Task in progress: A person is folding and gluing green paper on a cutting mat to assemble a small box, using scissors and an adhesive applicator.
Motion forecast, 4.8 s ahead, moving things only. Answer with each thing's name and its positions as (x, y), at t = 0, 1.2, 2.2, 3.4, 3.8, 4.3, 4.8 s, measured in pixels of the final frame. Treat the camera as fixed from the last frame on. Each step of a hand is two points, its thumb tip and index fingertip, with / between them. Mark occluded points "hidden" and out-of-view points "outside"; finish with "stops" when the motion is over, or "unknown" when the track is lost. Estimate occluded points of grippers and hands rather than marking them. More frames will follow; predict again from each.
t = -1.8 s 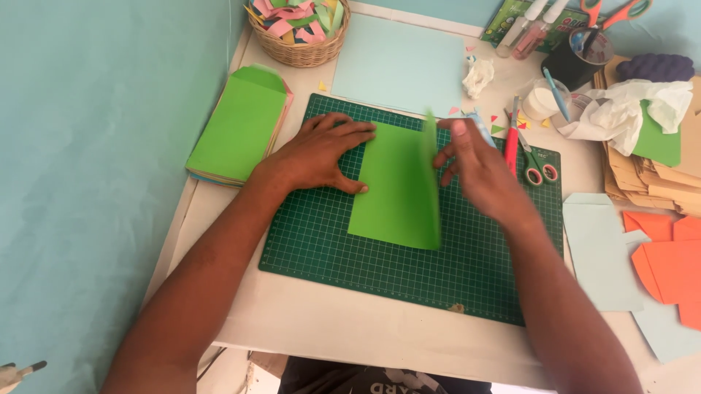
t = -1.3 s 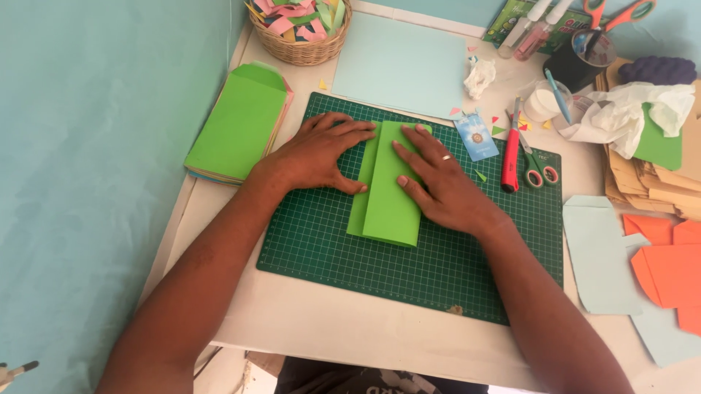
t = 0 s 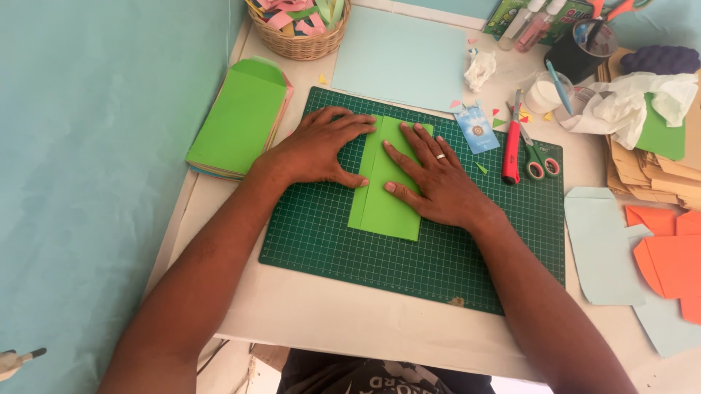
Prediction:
left hand: (368, 186)/(371, 132) (372, 193)/(375, 136) (373, 195)/(374, 135) (374, 187)/(371, 150) stops
right hand: (385, 188)/(384, 148) (386, 189)/(384, 148) (386, 189)/(384, 149) (385, 189)/(384, 149) (410, 164)/(396, 130) (427, 185)/(427, 176) (464, 147)/(491, 125)

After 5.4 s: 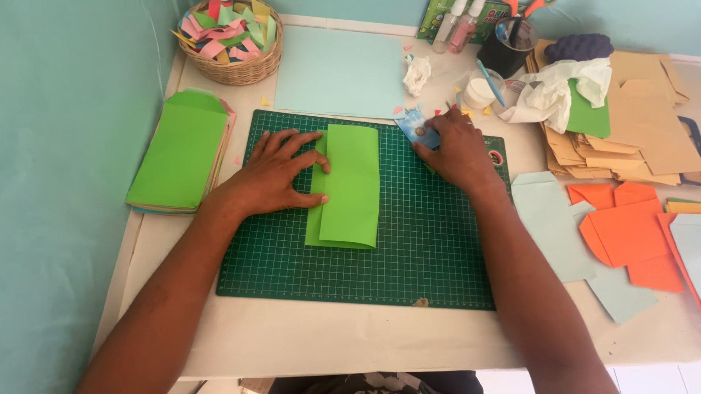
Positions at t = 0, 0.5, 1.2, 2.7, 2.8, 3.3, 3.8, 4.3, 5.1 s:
small blue plastic card: (418, 129) (408, 152) (384, 138) (381, 220) (381, 229) (383, 228) (394, 222) (394, 232) (392, 231)
right hand: (416, 146)/(428, 127) (415, 168)/(412, 150) (390, 144)/(385, 124) (388, 224)/(384, 217) (388, 234)/(383, 226) (391, 235)/(384, 229) (393, 232)/(392, 221) (392, 240)/(394, 229) (389, 240)/(391, 231)

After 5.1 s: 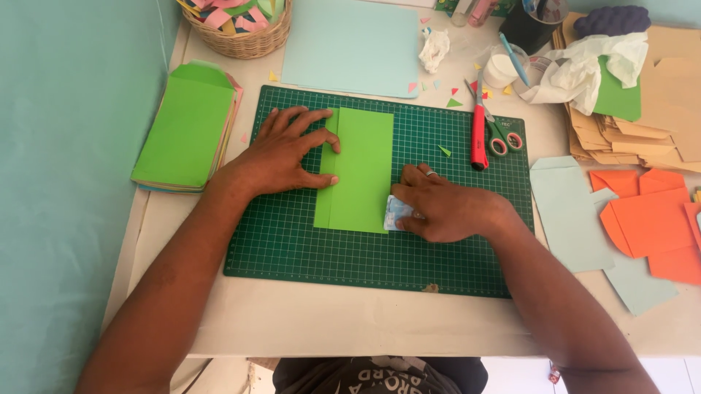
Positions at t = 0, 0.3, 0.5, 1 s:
small blue plastic card: (403, 213) (415, 196) (423, 163) (401, 203)
left hand: (335, 182)/(333, 150) (335, 184)/(335, 145) (372, 224)/(372, 154) (376, 227)/(372, 149)
right hand: (400, 223)/(402, 214) (405, 202)/(410, 196) (413, 165)/(427, 163) (403, 212)/(391, 201)

